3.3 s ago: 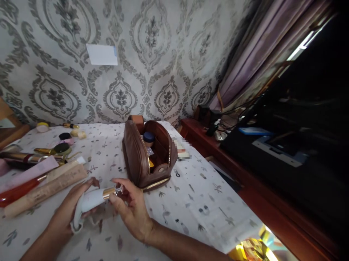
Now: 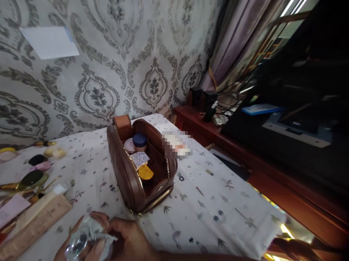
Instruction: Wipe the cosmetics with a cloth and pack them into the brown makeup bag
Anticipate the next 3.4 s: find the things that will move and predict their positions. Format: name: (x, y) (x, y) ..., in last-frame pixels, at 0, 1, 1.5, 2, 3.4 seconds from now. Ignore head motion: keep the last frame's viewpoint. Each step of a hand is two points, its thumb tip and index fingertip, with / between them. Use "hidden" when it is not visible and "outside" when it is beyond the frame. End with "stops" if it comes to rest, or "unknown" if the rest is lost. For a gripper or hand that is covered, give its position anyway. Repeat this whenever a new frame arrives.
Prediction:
white pump bottle with silver cap: (80, 246) (85, 241) (80, 241) (81, 234) (144, 251)
small white wiping cloth: (98, 233) (88, 221) (82, 222) (97, 224) (110, 250)
right hand: outside/(102, 241) outside/(102, 231) outside/(97, 240) outside/(104, 229) (154, 231)/(148, 212)

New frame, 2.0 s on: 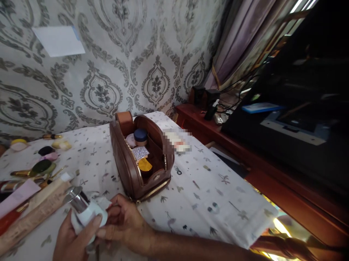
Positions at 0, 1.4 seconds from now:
white pump bottle with silver cap: (86, 212) (138, 213)
small white wiping cloth: (99, 204) (111, 226)
left hand: (107, 208)/(93, 208) (122, 232)/(118, 202)
right hand: (94, 250)/(106, 210) (147, 200)/(143, 187)

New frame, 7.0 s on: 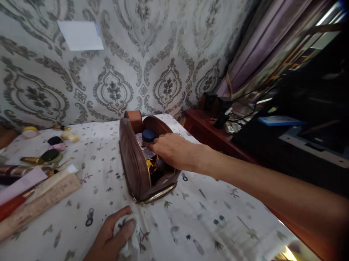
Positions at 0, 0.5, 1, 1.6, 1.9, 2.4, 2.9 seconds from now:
small white wiping cloth: (128, 238) (124, 225) (116, 233) (66, 213) (23, 221) outside outside
left hand: (130, 215)/(127, 210) (128, 223)/(133, 220) (120, 230)/(125, 218) (70, 205)/(83, 208) outside outside outside
right hand: (161, 151)/(154, 152) (146, 163)/(142, 163) outside (45, 259)/outside (60, 243)/(86, 250) (65, 236)/(88, 244) (64, 237)/(88, 243)

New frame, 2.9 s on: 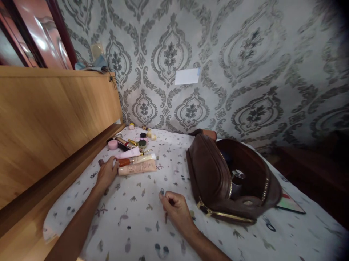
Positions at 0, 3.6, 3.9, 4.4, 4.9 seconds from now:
small white wiping cloth: (115, 163) hidden hidden hidden (146, 184)
orange tube with gold cap: (124, 162) (124, 162) (124, 162) (122, 158) (160, 189)
left hand: (117, 161)/(118, 159) (126, 158)/(122, 159) (121, 159)/(119, 159) (117, 156)/(116, 155) (152, 179)/(154, 179)
right hand: (159, 193)/(167, 209) (157, 207)/(169, 211) (158, 200)/(169, 208) (158, 197)/(169, 208) (163, 190)/(161, 183)

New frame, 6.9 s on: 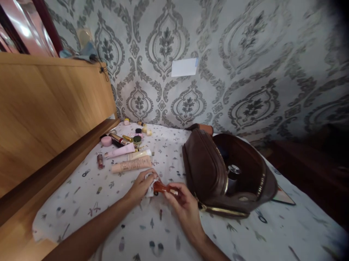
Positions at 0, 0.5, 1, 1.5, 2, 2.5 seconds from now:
small white wiping cloth: (151, 187) (164, 195) (152, 185) (155, 188) (161, 195) (169, 199)
orange tube with gold cap: (162, 188) (167, 195) (162, 189) (166, 189) (168, 195) hidden
left hand: (159, 174)/(157, 180) (167, 185)/(170, 189) (158, 169)/(160, 179) (161, 177)/(161, 180) (164, 185)/(166, 188) (171, 197)/(179, 189)
right hand: (166, 190)/(167, 185) (163, 197)/(163, 193) (166, 193)/(165, 187) (171, 191)/(171, 187) (163, 197)/(163, 192) (163, 200)/(167, 203)

